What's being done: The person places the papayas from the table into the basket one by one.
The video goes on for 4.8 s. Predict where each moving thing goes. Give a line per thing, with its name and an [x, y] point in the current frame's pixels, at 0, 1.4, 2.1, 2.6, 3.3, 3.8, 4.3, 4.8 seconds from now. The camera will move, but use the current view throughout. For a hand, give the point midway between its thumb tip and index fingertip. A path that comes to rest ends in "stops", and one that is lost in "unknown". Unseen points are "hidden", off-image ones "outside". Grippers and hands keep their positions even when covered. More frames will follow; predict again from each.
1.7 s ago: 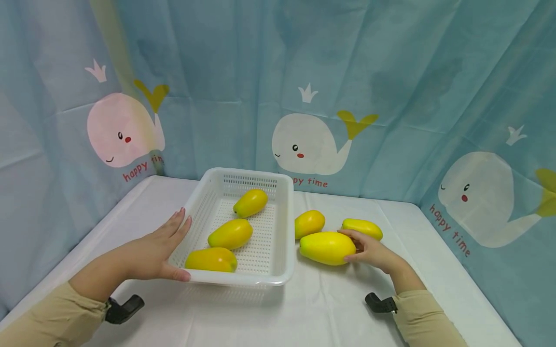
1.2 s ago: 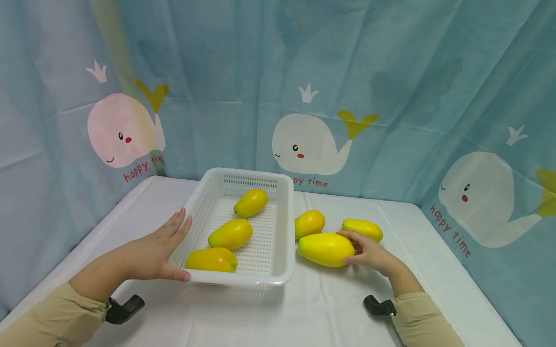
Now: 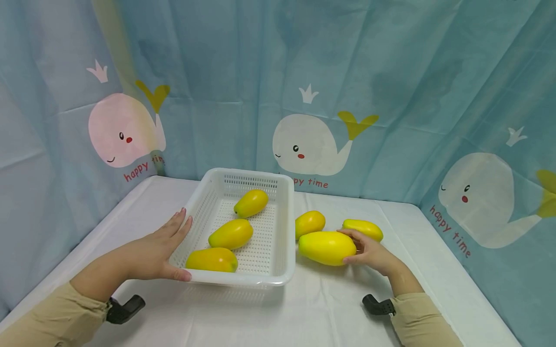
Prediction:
large yellow papaya: [328, 248] [341, 216] [327, 205] [300, 206] [273, 224] [261, 242] [249, 225] [249, 225]
right hand: [335, 247] [352, 217] [339, 205] [311, 205] [283, 222] stops

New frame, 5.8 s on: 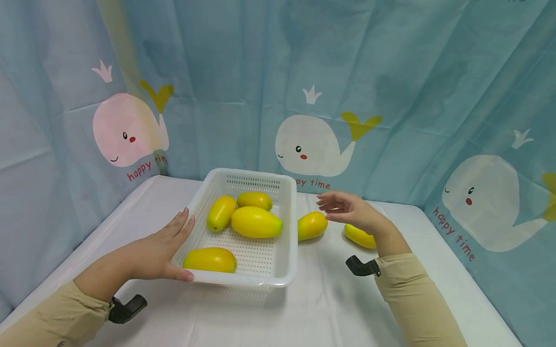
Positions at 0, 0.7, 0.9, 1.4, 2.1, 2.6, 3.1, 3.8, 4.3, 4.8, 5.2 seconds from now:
yellow papaya: [311, 227] [311, 227] [311, 227] [308, 228] [308, 230] [312, 231] [317, 224] [324, 210] [316, 205] [298, 210] [284, 221]
right hand: [317, 210] [313, 217] [309, 218] [308, 226] [305, 229] [311, 230] [318, 224] [326, 211] [319, 205] [301, 211] [286, 221]

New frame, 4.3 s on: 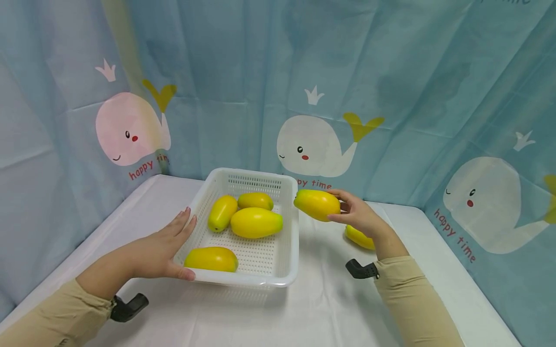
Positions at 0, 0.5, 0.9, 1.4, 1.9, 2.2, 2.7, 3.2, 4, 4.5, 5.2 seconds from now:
yellow papaya: [317, 205] [300, 210] [286, 221] [279, 228] [273, 233] [257, 258] stops
right hand: [320, 205] [302, 211] [288, 221] [281, 228] [275, 233] [276, 232] [279, 235] [284, 234] [332, 214] [360, 217] [377, 224]

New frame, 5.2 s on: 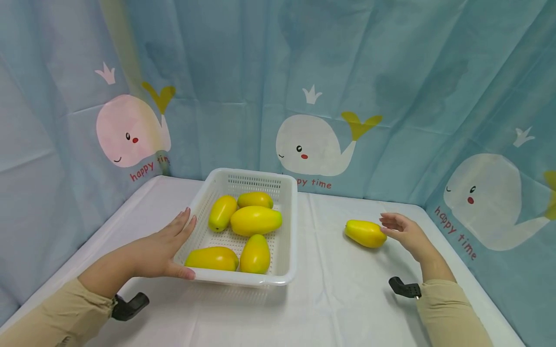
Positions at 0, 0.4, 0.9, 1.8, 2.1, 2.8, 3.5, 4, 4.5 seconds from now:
yellow papaya: [366, 233] [366, 233] [363, 232] [362, 228] [359, 222] [333, 207] [283, 201] [254, 201] [234, 208]
right hand: [377, 223] [373, 225] [366, 230] [363, 226] [361, 221] [334, 206] [283, 199] [253, 198] [232, 205]

